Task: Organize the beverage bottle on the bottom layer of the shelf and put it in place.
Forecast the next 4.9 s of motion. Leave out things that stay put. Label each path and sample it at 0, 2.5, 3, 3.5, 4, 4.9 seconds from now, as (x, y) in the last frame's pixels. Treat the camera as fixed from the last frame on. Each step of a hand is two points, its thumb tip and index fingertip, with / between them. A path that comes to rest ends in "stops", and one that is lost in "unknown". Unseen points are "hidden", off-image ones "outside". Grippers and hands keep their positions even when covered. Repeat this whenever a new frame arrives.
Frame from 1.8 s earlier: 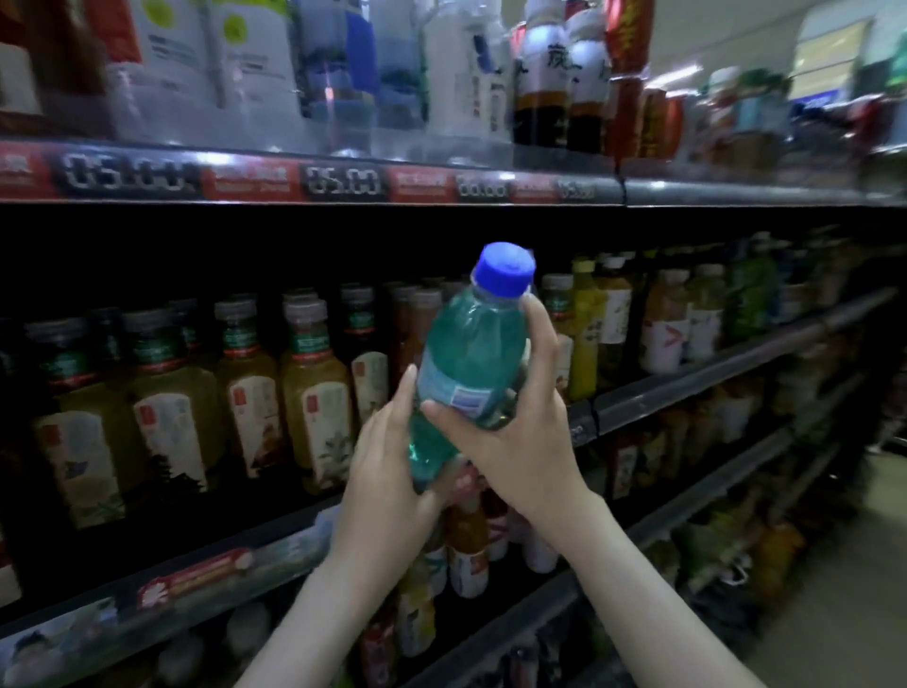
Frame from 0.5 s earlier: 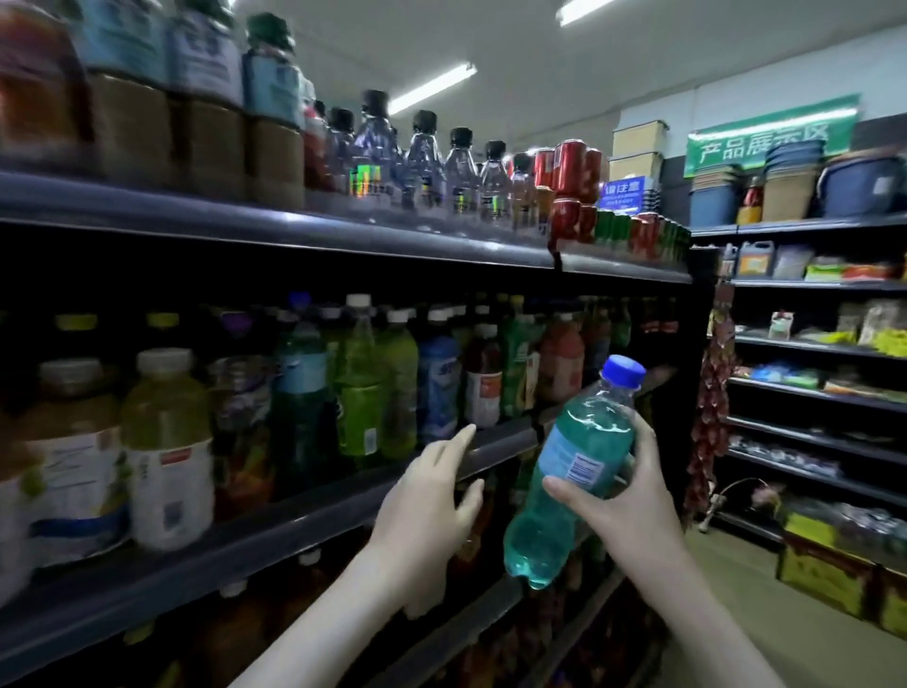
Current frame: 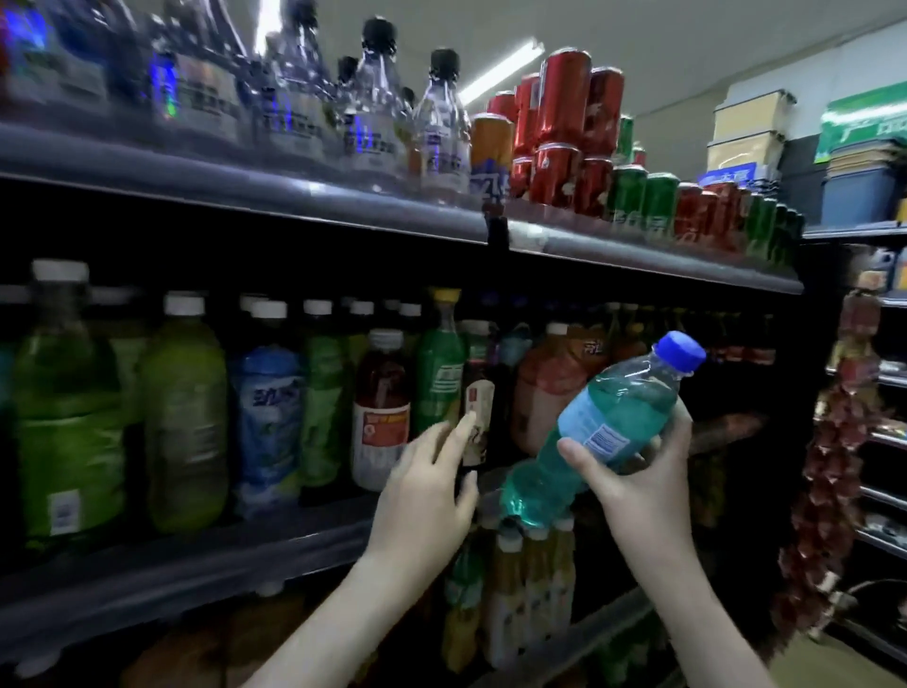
teal soda bottle with blue cap: (602, 428) (542, 376) stops
large peach drink bottle with pink label: (547, 393) (609, 573) outside hidden hidden hidden
right hand: (560, 445)/(644, 375) (573, 586)/(547, 525) outside unknown

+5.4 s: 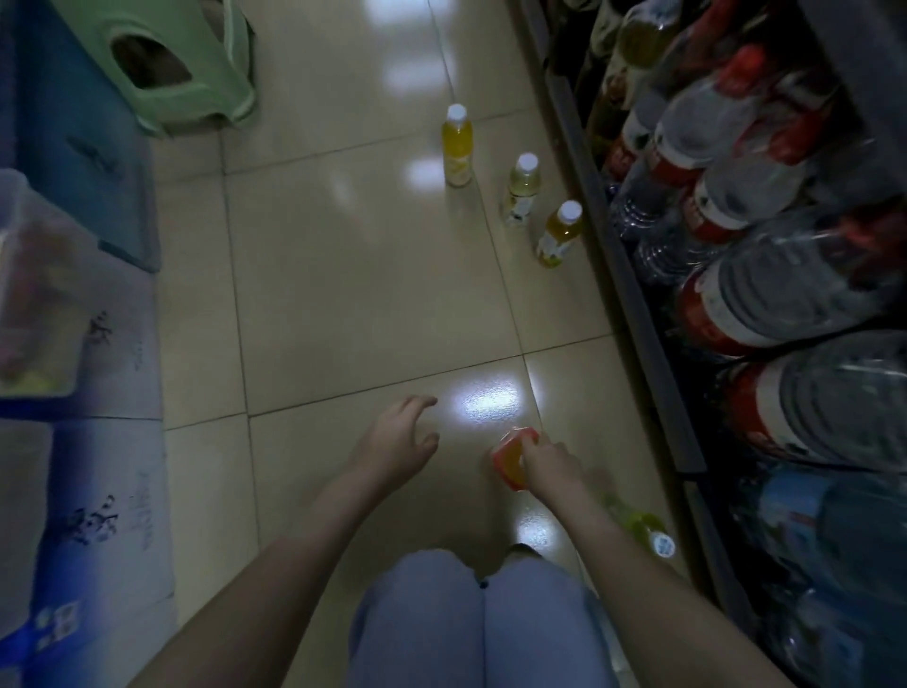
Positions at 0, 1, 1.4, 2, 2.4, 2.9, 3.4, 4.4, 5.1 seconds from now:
large peach drink bottle with pink label: (516, 458) (537, 481) stops

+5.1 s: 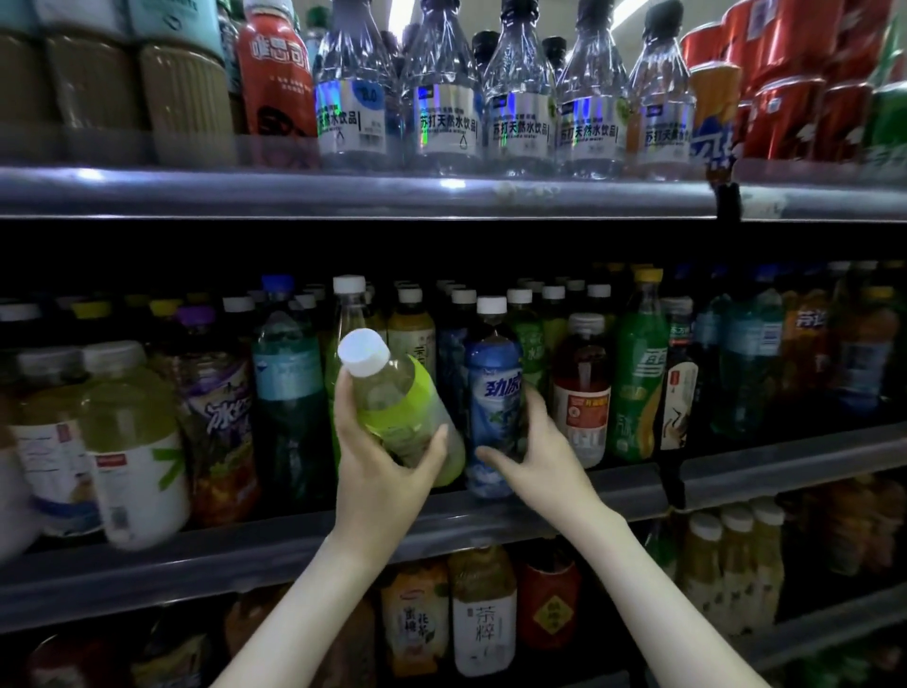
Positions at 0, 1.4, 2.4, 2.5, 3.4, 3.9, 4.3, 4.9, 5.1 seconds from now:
slim pale green drink bottle with white cap: (405, 411) (611, 367) (635, 379) (635, 379) hidden hidden hidden hidden hidden
dark red drink bottle with red and white label: (580, 393) (713, 383) (693, 449) (673, 499) outside outside outside outside outside
left hand: (449, 427)/(354, 357) (613, 383)/(577, 304) (724, 528)/(652, 433) (701, 555)/(642, 494) outside outside outside outside outside
right hand: (476, 443)/(510, 374) (677, 390)/(726, 354) (671, 455)/(679, 393) (654, 506)/(655, 439) outside outside outside outside outside

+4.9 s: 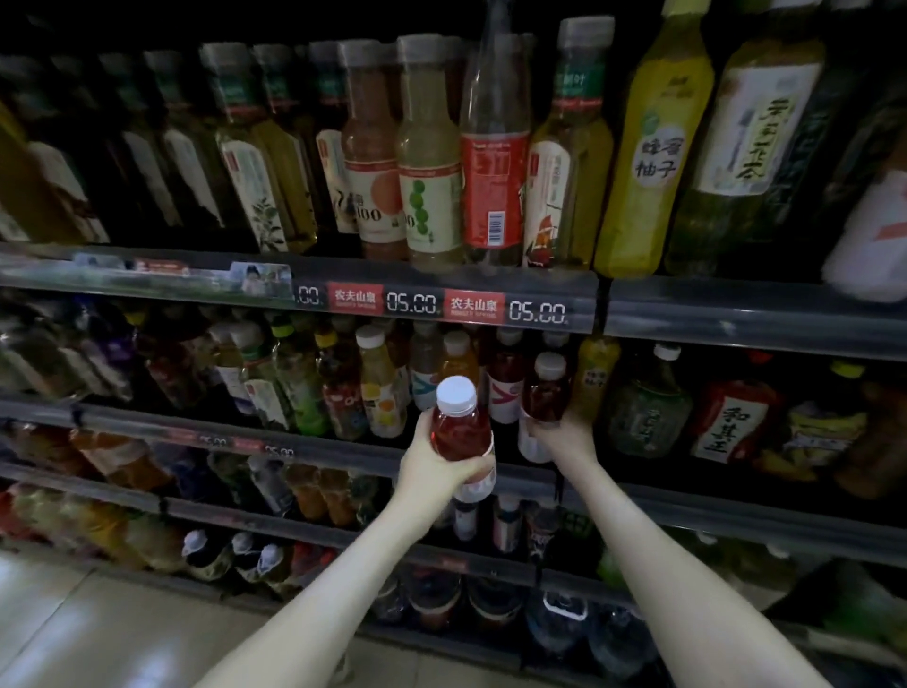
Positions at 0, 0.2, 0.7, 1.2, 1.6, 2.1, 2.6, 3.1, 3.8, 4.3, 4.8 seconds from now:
dark red drink bottle with red and white label: (463, 440) (472, 410) (496, 406) stops
bright yellow honey citron bottle: (655, 142) (655, 142) (655, 142) (655, 142) (655, 142) (653, 151) (735, 161) (652, 407) (600, 413) (607, 408) (600, 419)
left hand: (494, 459)/(454, 408) (501, 433)/(461, 379) (523, 419)/(480, 383) (515, 396)/(494, 350) (574, 174)/(562, 84) (590, 222)/(602, 95) (591, 222)/(590, 124) (550, 383)/(550, 319) (539, 456)/(536, 392) (519, 395)/(525, 355) (424, 295)/(417, 235)
right hand: (518, 416)/(532, 404) (533, 418)/(550, 414) (535, 424)/(564, 409) (558, 417)/(583, 388) (627, 179)/(715, 67) (626, 138)/(650, 38) (718, 157)/(795, 56) (641, 416)/(674, 362) (582, 401)/(589, 357) (599, 434)/(599, 360) (539, 229)/(605, 160)

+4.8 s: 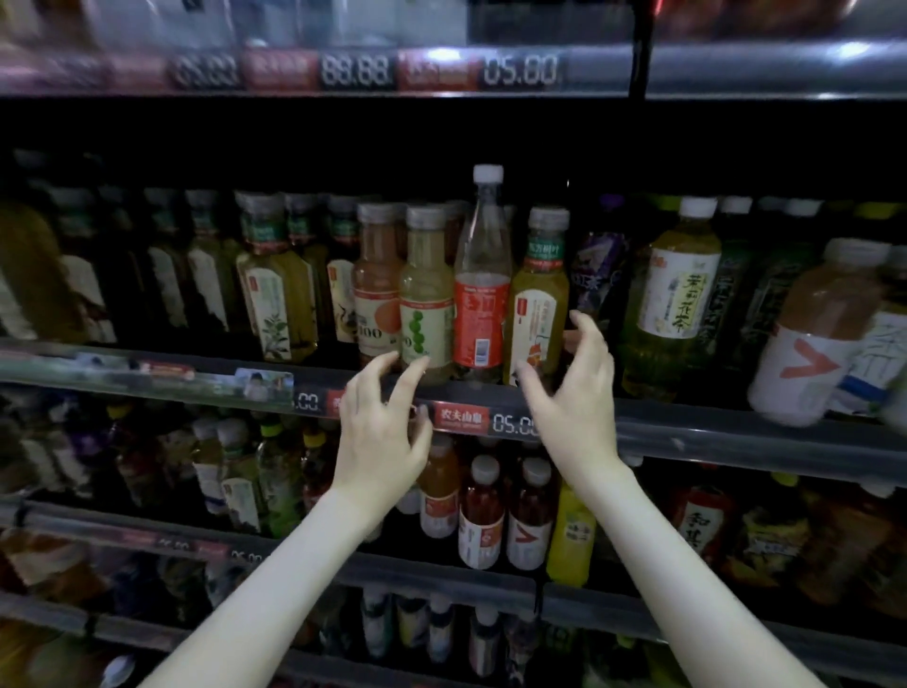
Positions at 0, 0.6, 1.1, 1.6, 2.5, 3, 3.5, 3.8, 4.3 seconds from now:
amber tea bottle with sailboat label: (537, 301) (540, 301) (582, 287) (356, 289) (256, 275) (229, 284) stops
left hand: (420, 409)/(417, 359) (388, 421)/(389, 361) (541, 369)/(519, 292) (311, 365)/(293, 292) (245, 311)/(231, 290) (254, 320)/(209, 266) (644, 452)/(648, 381) outside outside
right hand: (521, 361)/(571, 311) (508, 348)/(550, 324) (517, 353)/(554, 300) (303, 344)/(334, 305) (247, 315)/(271, 285) (255, 310)/(291, 266) (713, 448)/(739, 393) outside outside

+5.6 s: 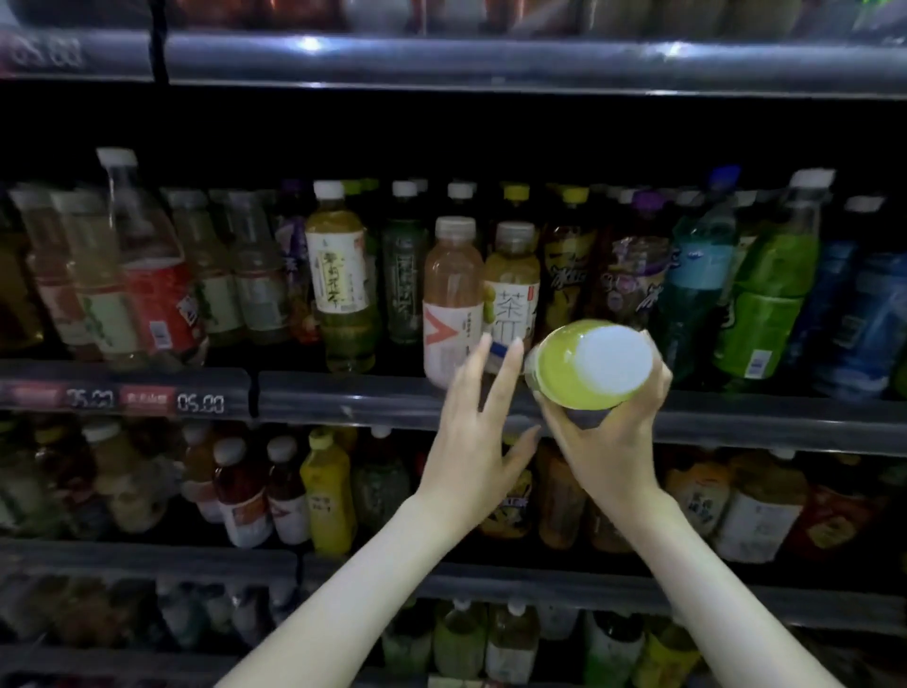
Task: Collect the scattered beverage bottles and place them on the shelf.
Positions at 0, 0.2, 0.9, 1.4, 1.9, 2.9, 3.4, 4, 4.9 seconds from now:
lime drink bottle with green V label: (584, 366) (507, 430) outside outside outside outside hidden hidden hidden
yellow juice bottle with white cap and fruit label: (125, 478) (125, 478) (125, 478) (125, 478) (125, 478) (125, 478) (125, 478) (125, 478) (140, 520)
left hand: (540, 422)/(511, 335) (514, 498)/(467, 385) outside outside outside outside outside (66, 542)/(41, 507) (95, 564)/(117, 503)
right hand: (538, 392)/(630, 331) (480, 486)/(547, 371) outside/(85, 667) outside outside outside outside (76, 533)/(110, 491) (39, 550)/(80, 509)

